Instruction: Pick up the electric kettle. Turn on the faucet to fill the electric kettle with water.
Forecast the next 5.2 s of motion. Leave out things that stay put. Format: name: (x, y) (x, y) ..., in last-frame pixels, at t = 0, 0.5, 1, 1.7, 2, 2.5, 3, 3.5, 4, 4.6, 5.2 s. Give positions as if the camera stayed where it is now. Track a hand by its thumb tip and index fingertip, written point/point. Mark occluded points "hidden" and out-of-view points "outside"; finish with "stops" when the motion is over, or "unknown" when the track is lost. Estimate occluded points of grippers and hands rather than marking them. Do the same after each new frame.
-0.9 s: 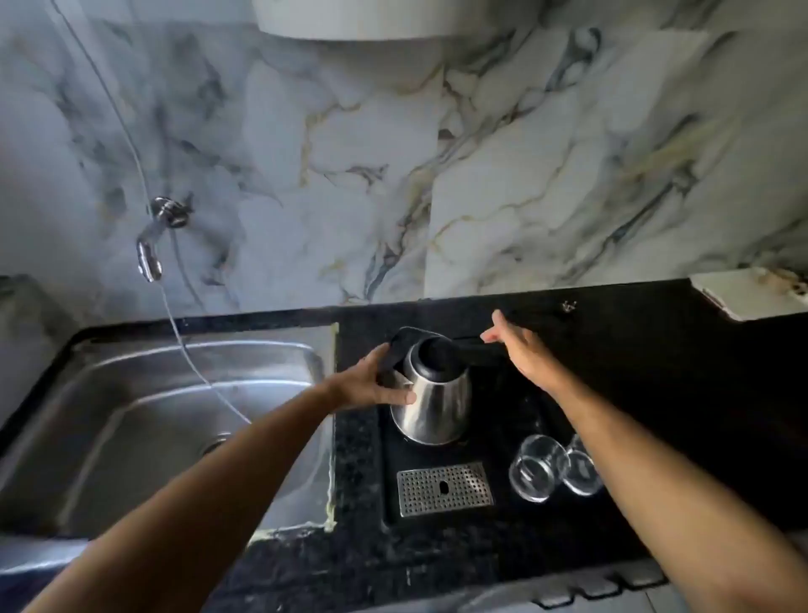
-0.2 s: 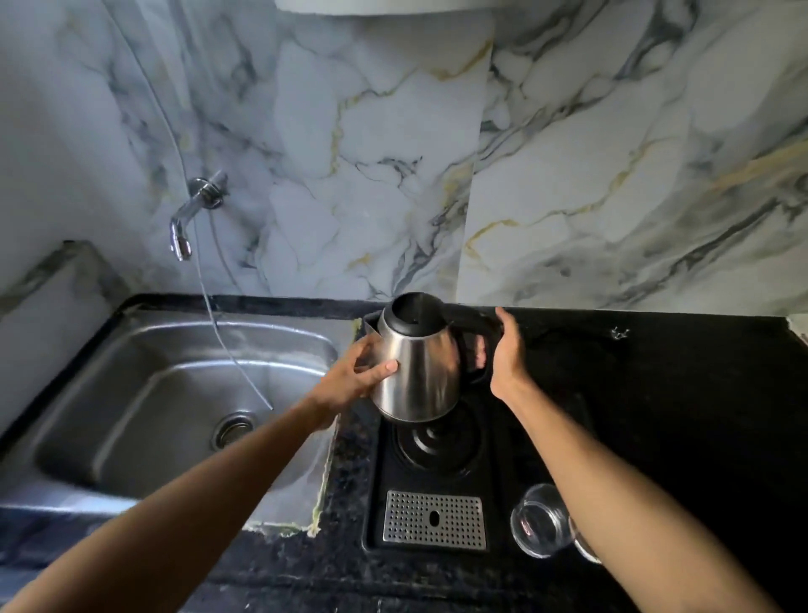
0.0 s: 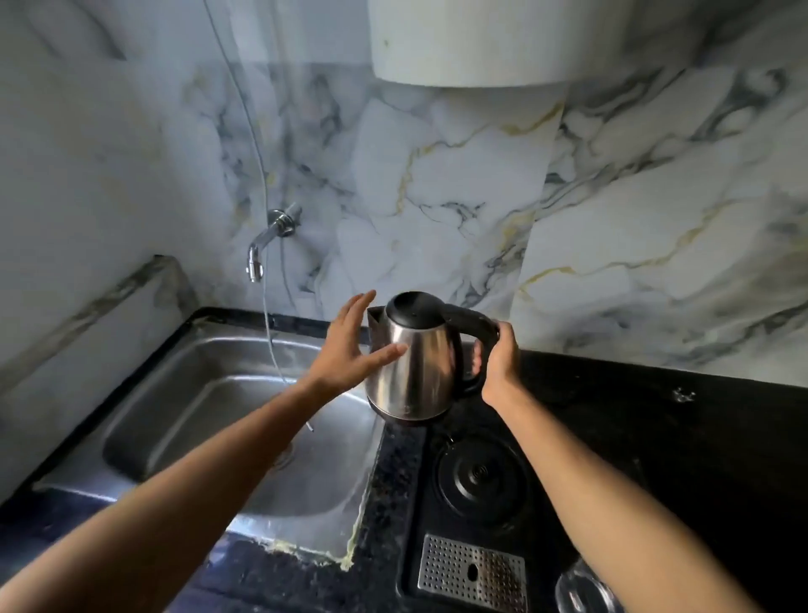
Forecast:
stainless steel electric kettle: (415, 361) (299, 351) (279, 356) (271, 334) (267, 331) stops
chrome faucet knob: (255, 265) (255, 265) (255, 265) (256, 260) (253, 260) (240, 258) stops
left hand: (406, 348)/(376, 297) (311, 320)/(299, 291) (307, 290)/(306, 249) (264, 267)/(253, 257) (265, 270)/(254, 260) (225, 222)/(248, 250) (205, 208)/(248, 246) (205, 208)/(249, 246) (205, 208)/(249, 246) (206, 209)/(248, 246) (241, 251)/(249, 251)
right hand: (496, 323)/(480, 348) (366, 309)/(352, 334) (339, 320)/(325, 332) (320, 307)/(308, 320) (317, 304)/(303, 316) stops

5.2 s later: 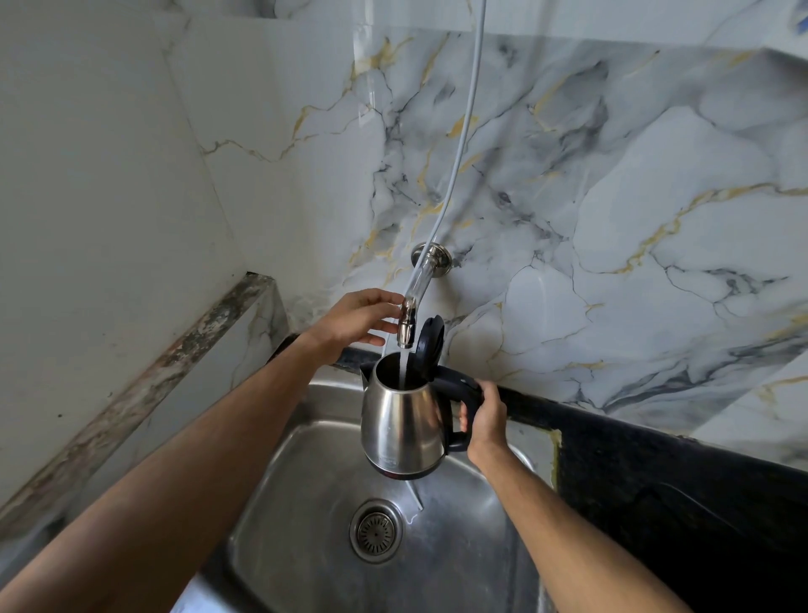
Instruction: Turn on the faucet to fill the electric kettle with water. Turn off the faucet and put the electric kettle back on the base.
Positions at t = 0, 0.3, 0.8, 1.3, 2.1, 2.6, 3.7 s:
stainless steel electric kettle: (407, 418) (406, 418) (407, 417) (442, 448) outside outside outside
left hand: (397, 308)/(404, 306) (404, 327)/(404, 307) (416, 330)/(403, 314) (475, 328)/(466, 296) (666, 541)/(699, 550) outside outside
right hand: (474, 384)/(460, 398) (475, 384)/(461, 398) (475, 385)/(461, 395) (512, 409)/(500, 428) (794, 565)/(784, 602) outside outside

